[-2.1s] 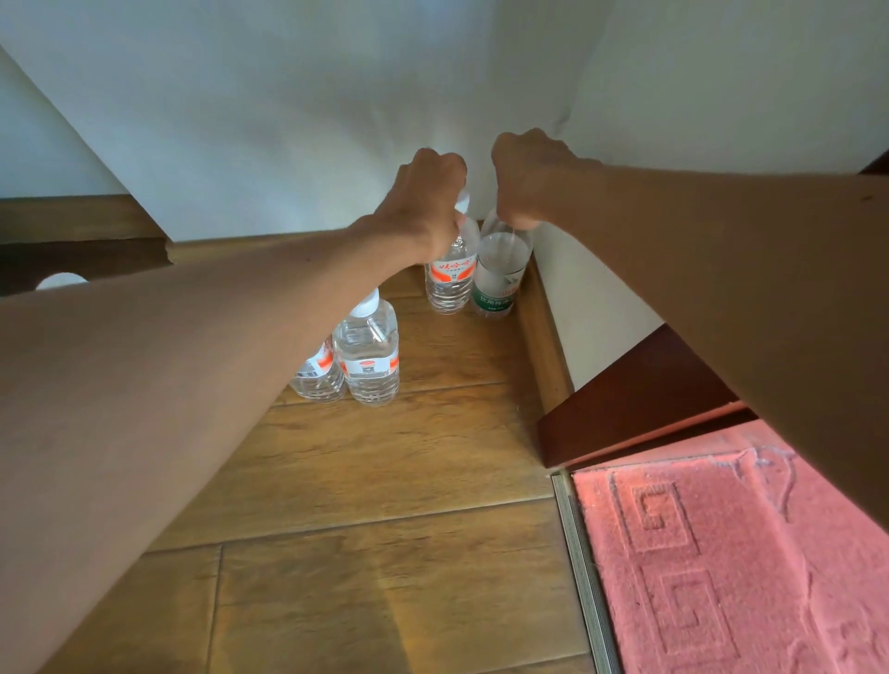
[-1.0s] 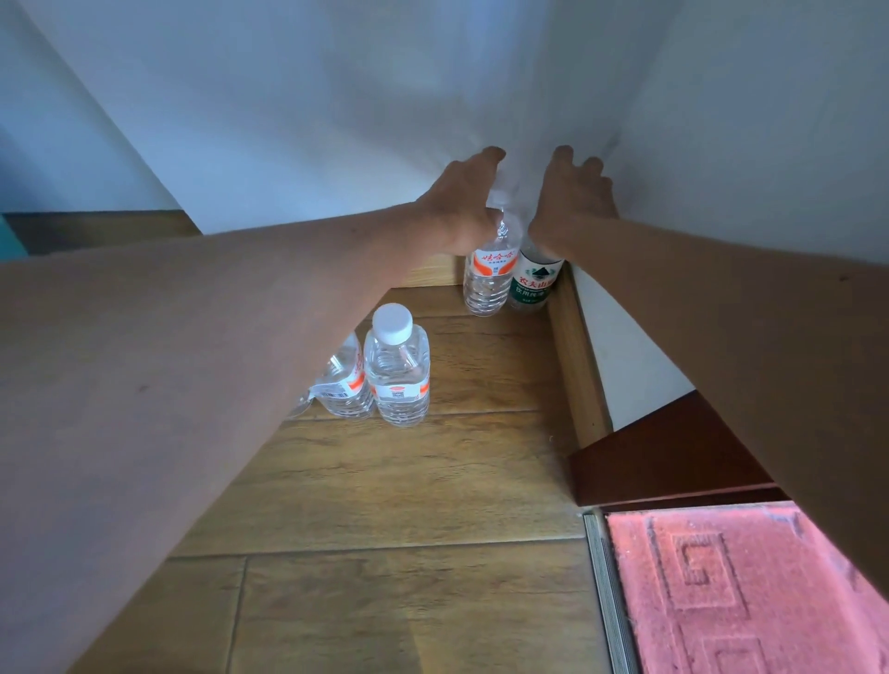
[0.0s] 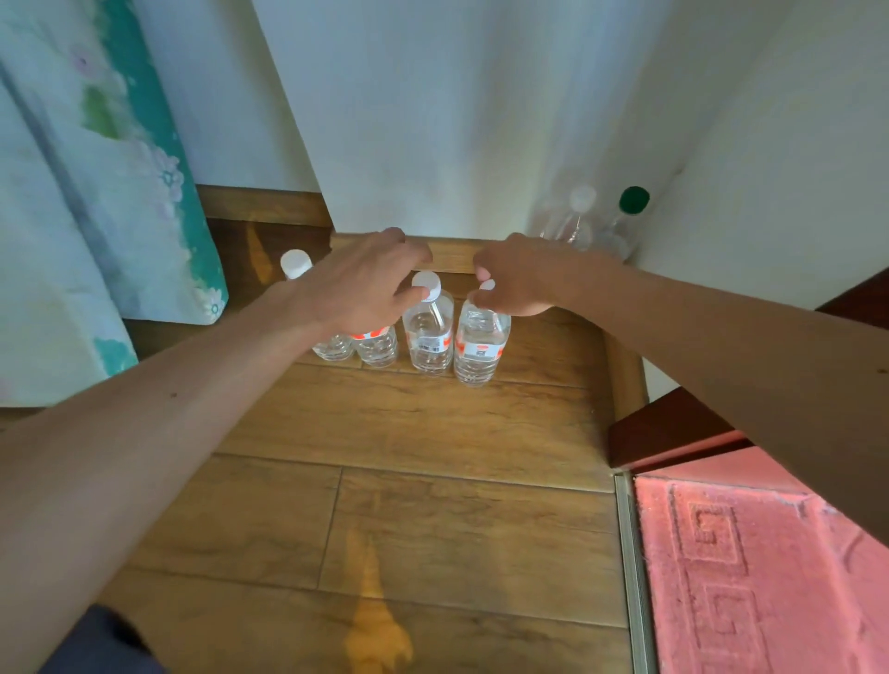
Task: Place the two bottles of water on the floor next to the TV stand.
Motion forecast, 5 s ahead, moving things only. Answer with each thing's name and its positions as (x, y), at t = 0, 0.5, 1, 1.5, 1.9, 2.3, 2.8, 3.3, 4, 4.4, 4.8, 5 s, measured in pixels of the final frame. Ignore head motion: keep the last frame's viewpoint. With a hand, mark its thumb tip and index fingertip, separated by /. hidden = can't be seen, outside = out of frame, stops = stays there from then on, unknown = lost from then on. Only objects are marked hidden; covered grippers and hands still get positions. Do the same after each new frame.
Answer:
red-label water bottle: (481, 338) (481, 341) (484, 342) (491, 342) (496, 343) (494, 339) (490, 335) (496, 320) (524, 255) (530, 257) (527, 254) (523, 252)
red-label water bottle: (429, 328) (432, 334) (430, 332) (430, 334) (434, 338) (448, 336) (444, 330) (450, 313) (480, 255) stops
left hand: (429, 286)/(427, 261) (449, 294)/(426, 277) (443, 280)/(423, 270) (429, 292)/(438, 269) (428, 302)/(443, 281) (448, 297)/(465, 276) (437, 301)/(439, 287) (451, 276)/(452, 265) (480, 209)/(477, 192) (487, 211)/(489, 200) (489, 209)/(486, 173) (487, 217)/(480, 160)
right hand: (468, 290)/(486, 280) (467, 298)/(485, 284) (473, 307)/(486, 281) (492, 309)/(492, 288) (501, 307)/(495, 293) (501, 308)/(482, 296) (484, 306)/(483, 271) (501, 281)/(499, 251) (531, 205)/(538, 179) (542, 208)/(543, 196) (536, 204)/(540, 190) (529, 204)/(538, 178)

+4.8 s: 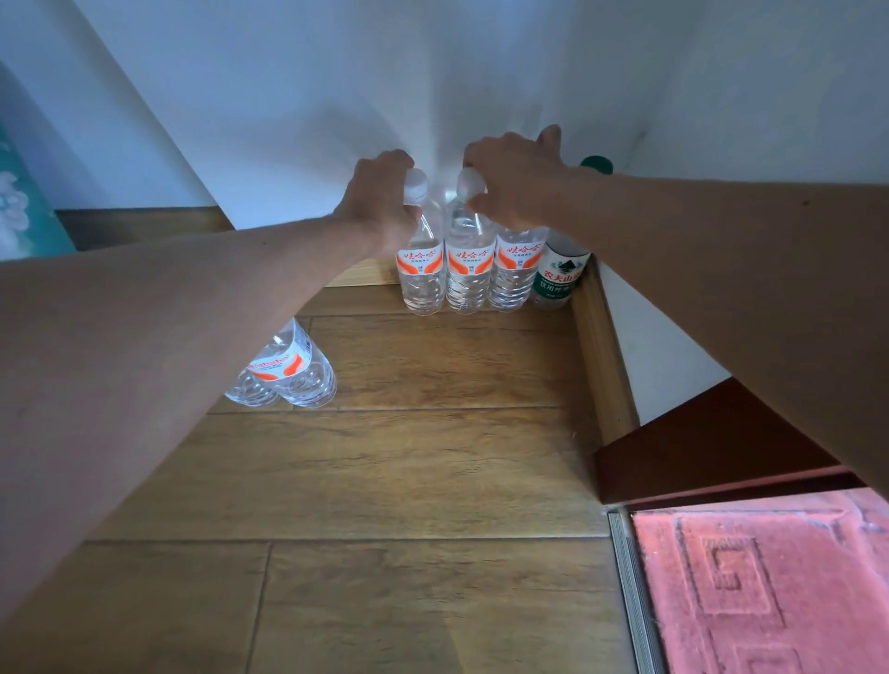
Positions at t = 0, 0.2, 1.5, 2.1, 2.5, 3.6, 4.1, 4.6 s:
red-label water bottle: (469, 253) (463, 251) (413, 231) stops
red-label water bottle: (421, 253) (413, 253) (357, 233) stops
red-label water bottle: (293, 366) (293, 366) (284, 353) (304, 349) (316, 356) (321, 366) (321, 368) (330, 347)
red-label water bottle: (251, 388) (251, 388) (215, 358) (209, 366) (233, 371) (252, 386) (256, 387) (253, 361)
left hand: (415, 201)/(408, 158) (413, 211)/(398, 142) (164, 314)/(181, 272) (167, 335)/(164, 320) (170, 338)/(195, 307) (228, 332)/(213, 298) (237, 335)/(214, 313) (218, 317)/(217, 282)
right hand: (474, 190)/(477, 173) (464, 190)/(472, 158) (200, 327)/(178, 280) (237, 315)/(246, 284) (266, 311)/(239, 291) (231, 339)/(253, 297) (243, 337)/(262, 292) (294, 302)/(268, 279)

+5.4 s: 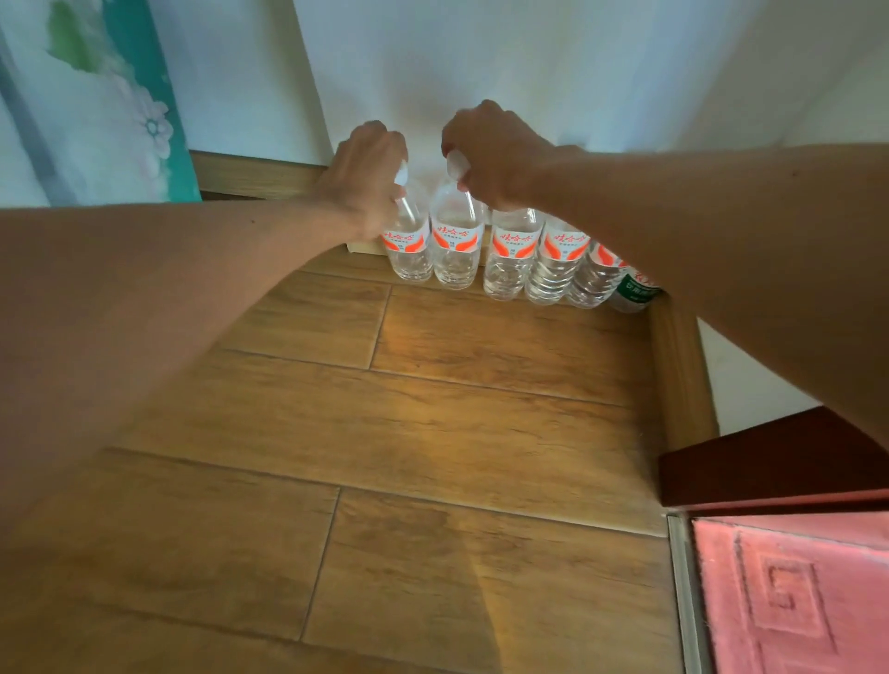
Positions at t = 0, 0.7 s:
red-label water bottle: (406, 233) (425, 229)
left hand: (390, 182)/(393, 155) (430, 174)/(424, 141)
right hand: (468, 165)/(451, 153) (500, 171)/(477, 150)

